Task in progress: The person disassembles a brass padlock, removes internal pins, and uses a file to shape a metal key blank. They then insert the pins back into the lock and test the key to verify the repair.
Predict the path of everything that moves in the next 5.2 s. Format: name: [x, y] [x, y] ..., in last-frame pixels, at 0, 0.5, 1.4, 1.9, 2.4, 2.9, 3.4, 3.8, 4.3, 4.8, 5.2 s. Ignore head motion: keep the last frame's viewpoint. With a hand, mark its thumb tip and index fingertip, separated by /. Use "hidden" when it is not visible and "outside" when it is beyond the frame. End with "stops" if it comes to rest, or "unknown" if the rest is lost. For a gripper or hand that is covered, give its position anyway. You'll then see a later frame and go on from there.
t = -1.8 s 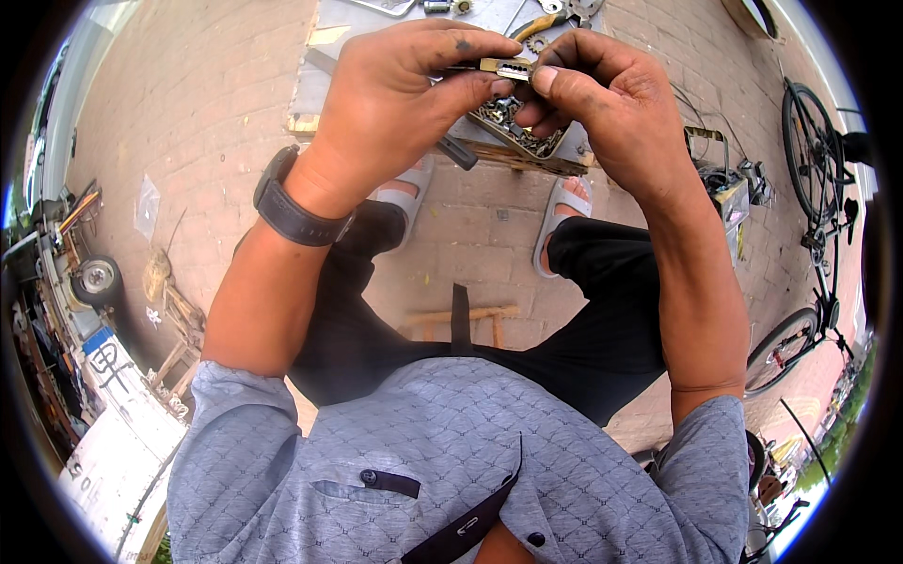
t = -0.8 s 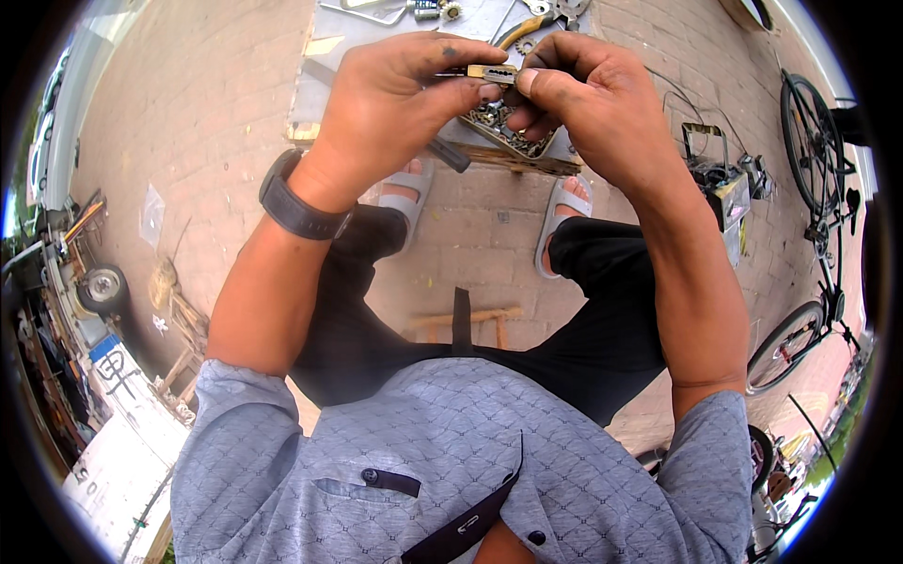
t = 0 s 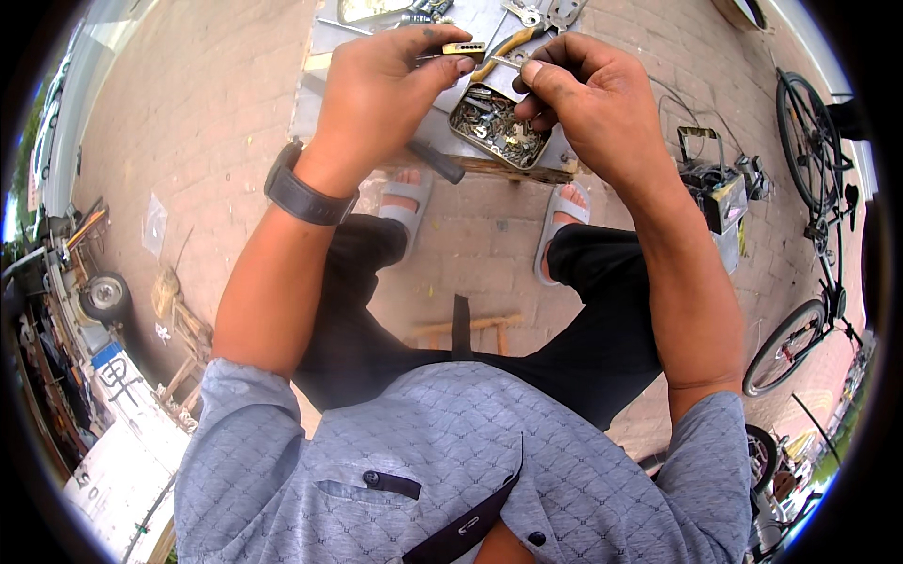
brass padlock: [463, 51] [484, 9] stops
small silver key blank: [514, 63] [529, 70] [515, 53] [392, 96] [330, 91] [337, 93] [347, 105] [350, 95] [353, 87] stops
flat metal file with black handle: [422, 152] [422, 152] [422, 152] [422, 152] [422, 152] [422, 152] [363, 119] [366, 118] [374, 117] [363, 121] [356, 137]
open metal tin of small lock parts: [501, 127] [501, 127] [501, 127] [499, 121] [496, 115] [520, 94] [534, 96] stops
left hand: [455, 62]/[460, 37] [492, 13]/outside [446, 18]/[443, 0] [384, 103]/[394, 65] [313, 101]/[331, 76] [327, 99]/[332, 91] [339, 106]/[341, 95] [345, 96]/[349, 84] [341, 93]/[338, 81] stops
right hand: [529, 67]/[517, 72] [543, 74]/[538, 79] [531, 60]/[523, 62] [398, 97]/[398, 101] [488, 108]/[502, 61] [527, 118]/[532, 65] [436, 150]/[439, 121] [445, 137]/[448, 122] [442, 137]/[451, 124] [424, 148]/[437, 129] [394, 158]/[398, 128]

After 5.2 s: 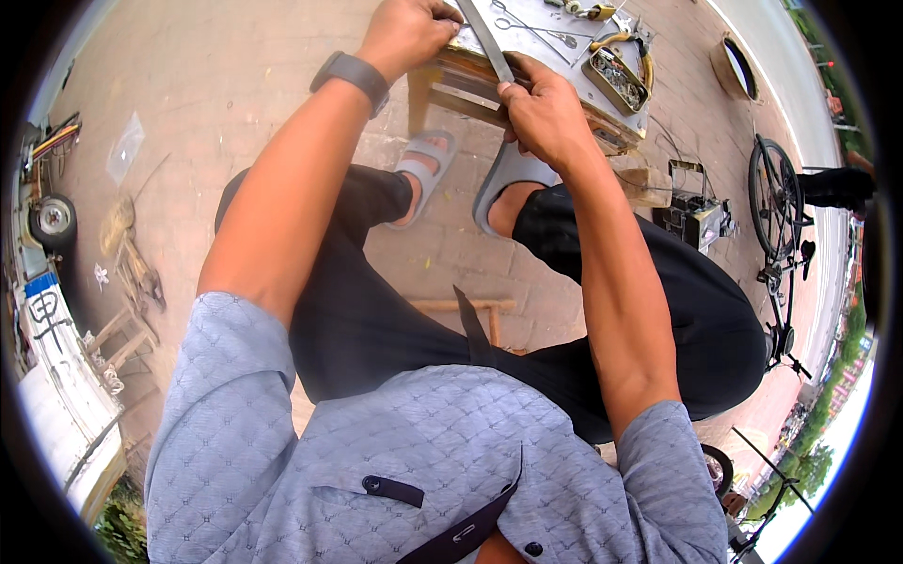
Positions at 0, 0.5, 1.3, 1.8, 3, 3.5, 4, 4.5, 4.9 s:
flat metal file with black handle: [491, 49] [489, 51] [487, 51] [485, 49] [491, 54] [475, 33] [474, 31] [491, 41] [490, 52]
right hand: [506, 83]/[503, 67] [506, 86]/[500, 58] [510, 89]/[502, 63] [505, 88]/[499, 62] [514, 93]/[507, 66] [499, 73]/[494, 52] [495, 70]/[490, 47] [513, 80]/[509, 54] [512, 94]/[506, 64]

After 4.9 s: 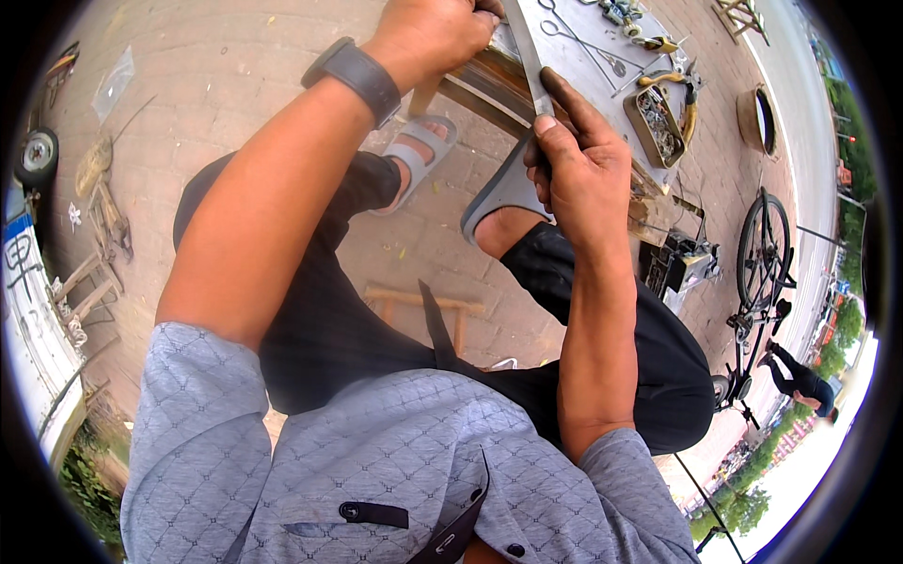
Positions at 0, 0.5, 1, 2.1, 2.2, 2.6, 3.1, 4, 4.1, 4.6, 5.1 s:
flat metal file with black handle: [532, 68] [523, 46] [521, 43] [529, 53] [530, 53] [529, 60] [524, 54] [522, 48] [516, 37] [513, 21] [522, 46]
right hand: [542, 121]/[542, 80] [533, 100]/[534, 62] [528, 98]/[530, 64] [538, 98]/[538, 64] [539, 99]/[539, 64] [540, 110]/[539, 72] [530, 97]/[530, 62] [531, 101]/[535, 63] [528, 92]/[532, 55] [526, 69]/[529, 35] [531, 94]/[534, 56]

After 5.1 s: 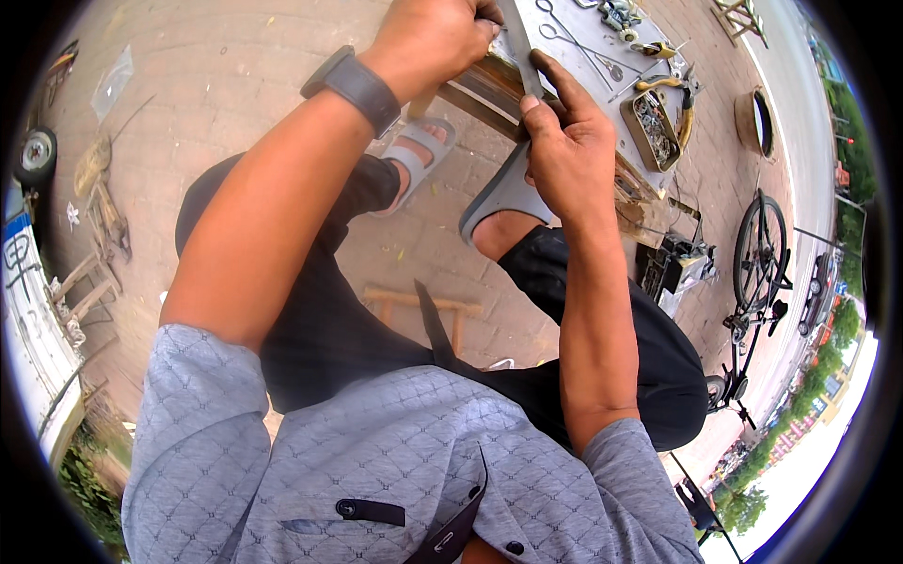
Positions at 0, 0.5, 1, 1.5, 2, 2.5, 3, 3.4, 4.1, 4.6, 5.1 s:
flat metal file with black handle: [522, 52] [524, 55] [532, 63] [534, 67] [532, 72] [558, 67] [550, 73] [543, 79] [534, 83] [532, 79] [531, 72]
right hand: [530, 101]/[534, 63] [532, 103]/[536, 64] [540, 114]/[544, 74] [544, 119]/[546, 79] [541, 127]/[544, 84] [570, 117]/[568, 81] [566, 120]/[559, 82] [557, 127]/[554, 88] [543, 134]/[544, 91] [537, 131]/[542, 89] [540, 122]/[543, 83]

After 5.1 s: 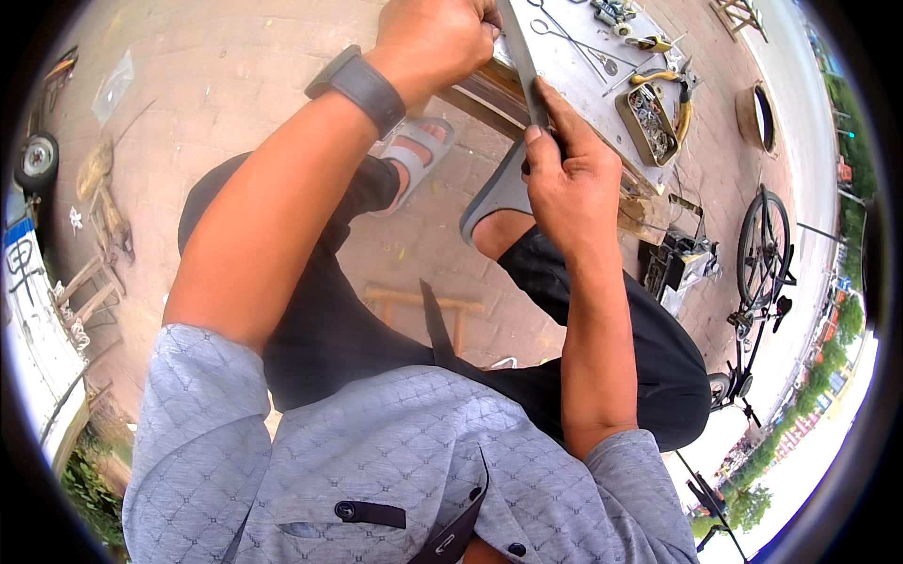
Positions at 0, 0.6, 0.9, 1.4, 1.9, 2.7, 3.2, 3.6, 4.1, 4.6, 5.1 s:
small silver key blank: hidden hidden hidden [504, 32] hidden hidden hidden hidden hidden hidden [523, 30]
flat metal file with black handle: [526, 70] [525, 73] [522, 61] [536, 73] [524, 51] [534, 60] [526, 68] [523, 39] [532, 76] [530, 73] [543, 60]
left hand: [491, 24]/[490, 27] [492, 28]/[492, 27] [492, 28]/[490, 25] [496, 30]/[489, 30] [493, 30]/[490, 28] [495, 26]/[493, 27] [492, 30]/[489, 28] [496, 30]/[491, 28] [495, 30]/[492, 28] [495, 29]/[491, 26] [518, 27]/[511, 19]
right hand: [535, 120]/[539, 81] [531, 112]/[534, 75] [526, 118]/[533, 80] [546, 127]/[545, 87] [535, 111]/[537, 75] [540, 115]/[543, 77] [534, 118]/[535, 82] [536, 94]/[540, 61] [535, 131]/[549, 89] [534, 121]/[539, 84] [548, 102]/[564, 79]

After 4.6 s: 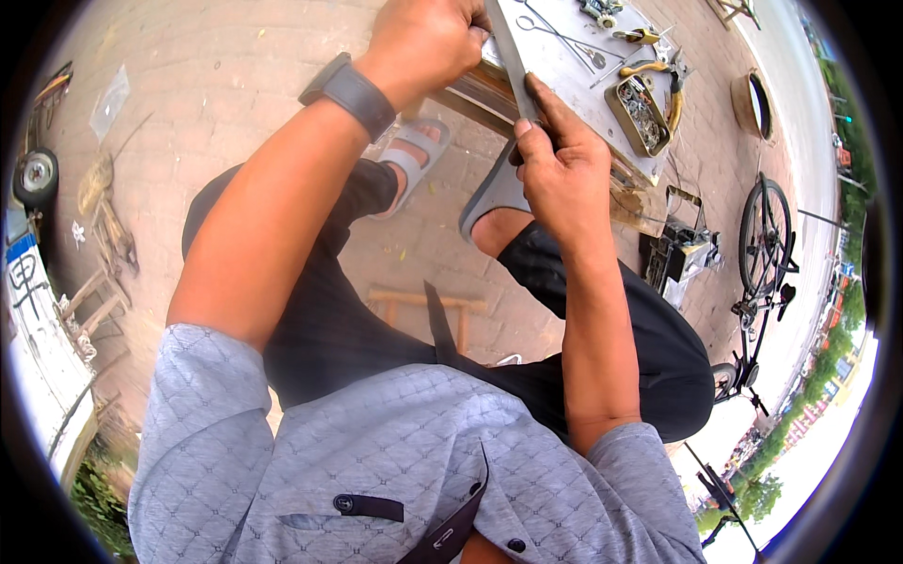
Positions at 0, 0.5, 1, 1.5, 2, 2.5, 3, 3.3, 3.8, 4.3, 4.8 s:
brass padlock: [642, 37] [642, 37] [642, 37] [642, 37] [642, 37] [630, 39] [686, 77] [687, 90] [682, 96] [675, 113] [686, 130]
small silver key blank: hidden [506, 27] [630, 54] [667, 75] [703, 102] [710, 112] [728, 124] [714, 122] [700, 120] [691, 136] [692, 151]
flat metal file with black handle: [515, 69] [527, 56] [548, 123] stops
left hand: [479, 28]/[475, 26] [501, 25]/[494, 17] [630, 54]/[624, 37] [662, 86]/[654, 62] [621, 32]/[610, 12] [630, 43]/[622, 21] [681, 80]/[676, 58] [686, 92]/[683, 72] [676, 97]/[683, 76] [665, 118]/[680, 99] [673, 137]/[689, 117]
right hand: [522, 117]/[526, 80] [535, 97]/[551, 74] [639, 92]/[624, 75] [678, 96]/[656, 77] [712, 102]/[690, 89] [724, 119]/[706, 101] [744, 139]/[721, 115] [732, 135]/[709, 118] [717, 132]/[697, 116] [703, 149]/[686, 145] [704, 160]/[690, 161]

